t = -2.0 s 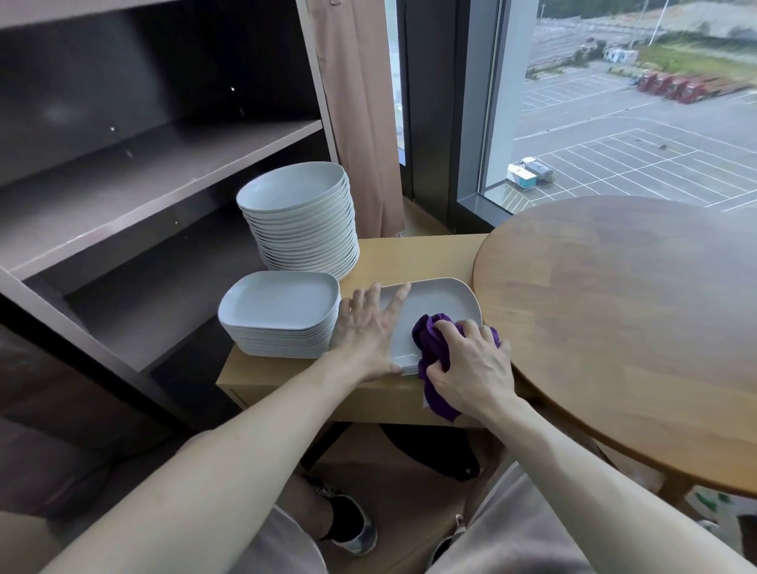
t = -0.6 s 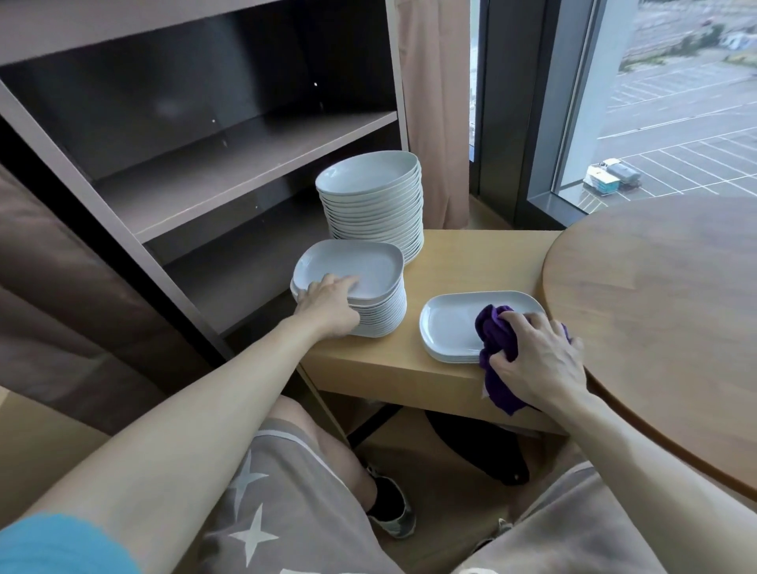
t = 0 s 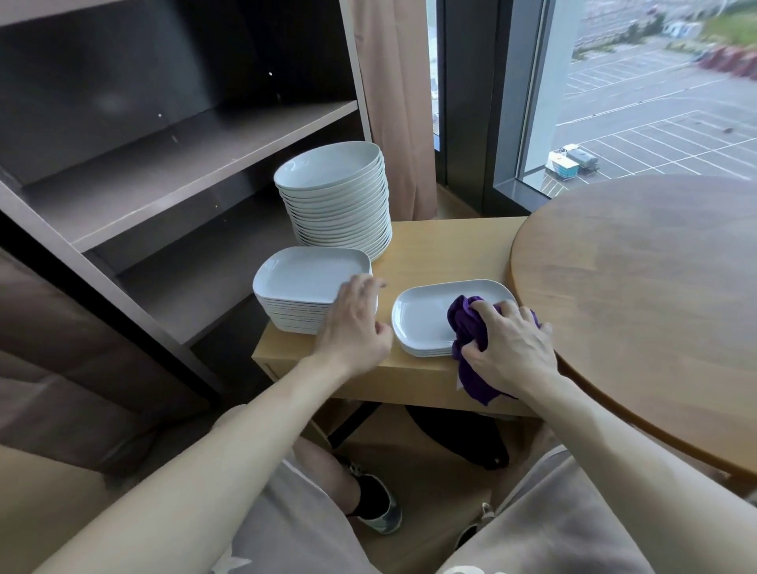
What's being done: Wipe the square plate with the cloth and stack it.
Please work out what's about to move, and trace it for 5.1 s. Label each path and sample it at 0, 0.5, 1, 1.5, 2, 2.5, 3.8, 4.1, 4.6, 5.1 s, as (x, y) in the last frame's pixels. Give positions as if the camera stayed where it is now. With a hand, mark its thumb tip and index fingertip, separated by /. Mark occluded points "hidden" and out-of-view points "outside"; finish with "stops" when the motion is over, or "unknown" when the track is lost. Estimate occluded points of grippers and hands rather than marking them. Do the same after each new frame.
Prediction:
purple cloth: (473, 343) (481, 341) (469, 333) (448, 334) (528, 329) (510, 304) (533, 300) (465, 303) (446, 341) (543, 322)
left hand: (380, 324)/(380, 282) (446, 365)/(409, 298) (442, 357)/(408, 292) (436, 361)/(407, 295) (435, 354)/(400, 293) (435, 360)/(405, 293) (436, 356)/(402, 294) (437, 358)/(408, 294) (441, 360)/(408, 294) (437, 356)/(407, 297)
right hand: (468, 339)/(474, 312) (477, 330)/(486, 314) (444, 309)/(442, 296) (426, 331)/(398, 327) (499, 332)/(481, 332) (457, 308)/(442, 298) (480, 309)/(472, 297) (407, 316)/(410, 311) (435, 340)/(423, 340) (495, 336)/(495, 325)

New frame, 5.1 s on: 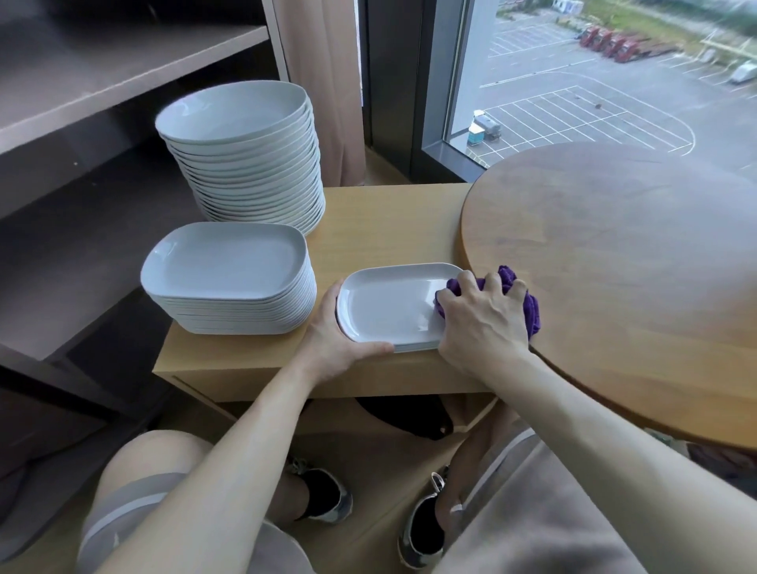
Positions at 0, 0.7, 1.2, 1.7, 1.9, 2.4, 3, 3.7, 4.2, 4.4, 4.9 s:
purple cloth: (503, 302) (509, 307) (506, 309) (469, 316) (461, 319) (457, 336) (452, 331) (439, 317) (388, 328) (382, 327) (448, 299)
white rectangular plate: (406, 304) (400, 296) (392, 290) (340, 257) (294, 234) (226, 241) (221, 246) stops
white rectangular plate: hidden hidden (426, 341) (426, 341) (426, 341) (426, 341) (426, 341) (393, 309) (396, 306) (403, 310) (403, 311)
left hand: (392, 348)/(352, 281) (393, 341)/(360, 286) (349, 308)/(355, 272) (289, 288)/(286, 254) (234, 280)/(233, 243) (153, 284)/(136, 276) (367, 351)/(342, 295) (389, 351)/(342, 282) (391, 350)/(348, 276) (387, 354)/(342, 283) (386, 351)/(343, 282)
right hand: (454, 320)/(451, 307) (448, 323)/(444, 299) (450, 328)/(438, 296) (448, 319)/(433, 291) (454, 311)/(437, 288) (448, 323)/(428, 304) (434, 322)/(443, 298) (412, 285)/(422, 278) (369, 312)/(348, 306) (372, 329)/(352, 316) (435, 307)/(442, 292)

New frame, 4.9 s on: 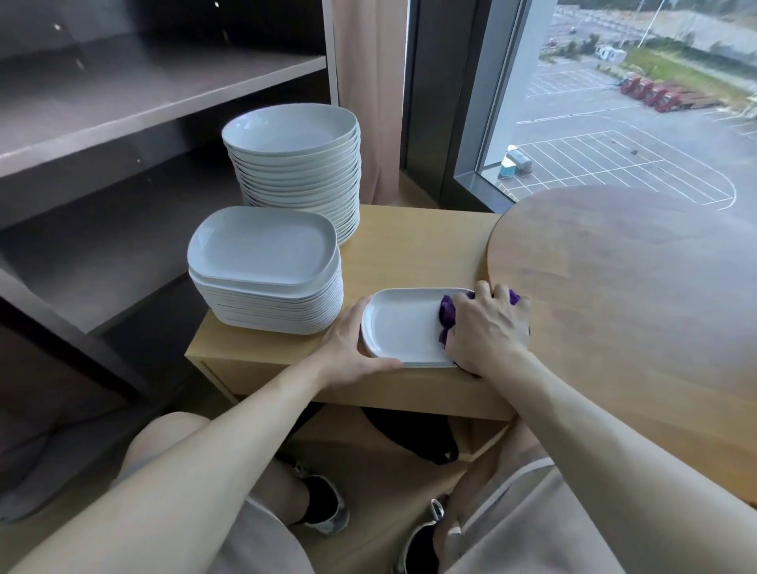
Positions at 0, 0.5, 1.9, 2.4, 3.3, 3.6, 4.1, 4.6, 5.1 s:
purple cloth: (467, 322) (411, 324) (411, 336) (450, 343) (457, 327) (453, 335) (455, 357) stops
white rectangular plate: (426, 325) (430, 319) (429, 322) (425, 323) (435, 309) (434, 308) (323, 235) (252, 241) (264, 247)
left hand: (402, 364)/(368, 294) (410, 368)/(377, 294) (412, 367)/(386, 302) (409, 365)/(381, 302) (407, 352)/(383, 277) (379, 323)/(386, 267) (264, 257)/(263, 202) (186, 259)/(189, 233) (187, 272)/(172, 227)
right hand: (454, 328)/(462, 315) (375, 315)/(380, 315) (387, 317)/(392, 314) (441, 330)/(434, 314) (450, 345)/(462, 319) (454, 337)/(457, 316) (458, 339)/(453, 320) (455, 344)/(451, 322) (454, 347)/(449, 324)

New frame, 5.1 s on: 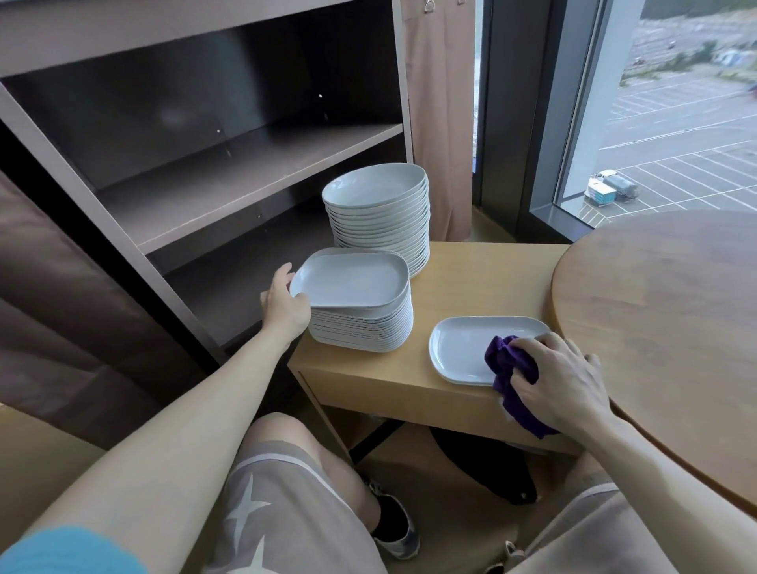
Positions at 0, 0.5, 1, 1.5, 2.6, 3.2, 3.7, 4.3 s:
purple cloth: (513, 379) (512, 380) (508, 376) (514, 385) (543, 365) (468, 373) (526, 339) (490, 383)
left hand: (295, 297)/(286, 264) (299, 291)/(299, 268) (381, 316)/(383, 293) (474, 386)/(444, 317) (471, 379)/(440, 314) (468, 387)/(442, 314) (470, 381)/(441, 316) (472, 387)/(441, 315)
right hand: (514, 367)/(511, 346) (512, 370)/(514, 346) (510, 367)/(509, 349) (502, 360)/(486, 352) (533, 359)/(529, 354) (449, 354)/(441, 348) (508, 341)/(503, 322) (466, 358)/(457, 356)

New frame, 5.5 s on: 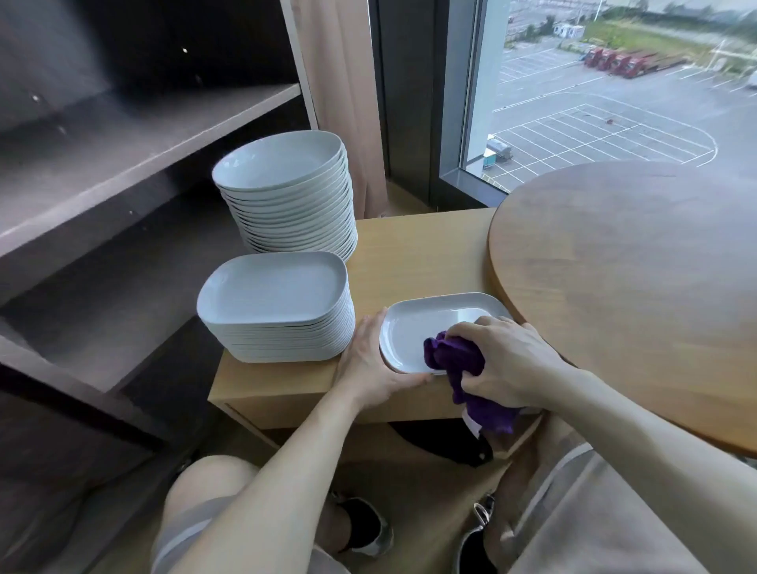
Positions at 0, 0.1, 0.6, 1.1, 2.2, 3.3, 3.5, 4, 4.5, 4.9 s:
purple cloth: (468, 376) (478, 375) (479, 381) (478, 379) (483, 345) (478, 362) (475, 358) (453, 364) (438, 332) (427, 339)
white rectangular plate: (446, 333) (446, 332) (447, 333) (447, 327) (287, 278) (272, 285) stops
left hand: (439, 378)/(388, 306) (436, 380)/(388, 307) (431, 380)/(400, 278) (430, 377)/(400, 285) (273, 341)/(236, 268) (343, 337)/(342, 291) (424, 387)/(381, 319) (438, 374)/(386, 305) (429, 376)/(382, 298) (439, 379)/(379, 288)
right hand: (460, 373)/(446, 340) (473, 376)/(456, 339) (471, 376)/(458, 337) (472, 372)/(461, 339) (481, 344)/(471, 310) (473, 354)/(469, 322) (470, 350)/(468, 324) (436, 343)/(421, 342) (401, 333)/(399, 325) (398, 339)/(393, 327)

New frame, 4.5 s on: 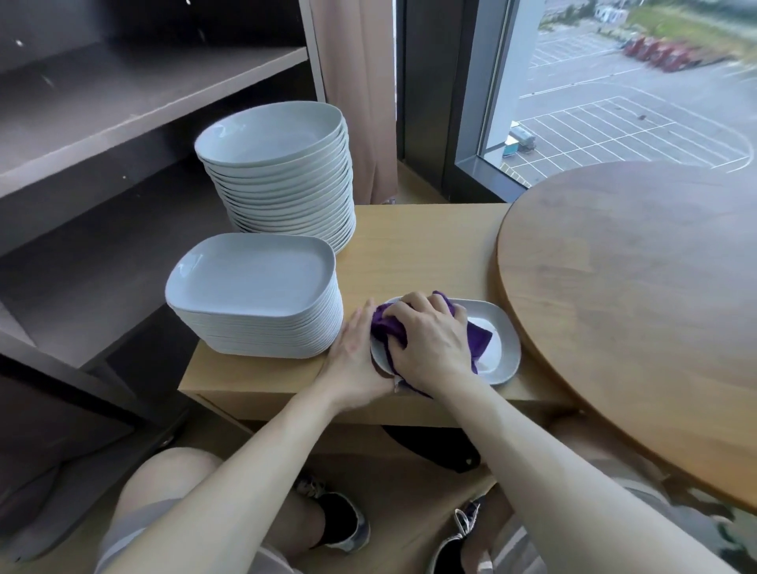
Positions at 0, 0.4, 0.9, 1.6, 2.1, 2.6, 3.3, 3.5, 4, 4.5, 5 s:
purple cloth: (432, 338) (419, 345) (475, 364) (434, 351) (475, 360) (437, 381) (459, 352) (458, 370) (450, 369) (447, 364) (461, 362)
white rectangular plate: (446, 341) (446, 341) (441, 345) (443, 344) (438, 343) (440, 345) (433, 342) (440, 347) (444, 356) (347, 299) (224, 269)
left hand: (417, 385)/(375, 295) (426, 391)/(371, 285) (431, 389)/(377, 296) (431, 393)/(377, 294) (428, 391)/(377, 298) (427, 396)/(379, 297) (419, 371)/(376, 301) (421, 371)/(380, 305) (378, 361)/(378, 312) (251, 302)/(241, 237) (142, 285)/(93, 255)
right hand: (391, 335)/(390, 326) (387, 343)/(383, 328) (459, 374)/(463, 341) (396, 335)/(383, 324) (465, 361)/(457, 329) (407, 372)/(408, 346) (440, 326)/(450, 304) (440, 356)/(459, 327) (445, 365)/(453, 336) (439, 349)/(452, 306) (450, 343)/(464, 296)

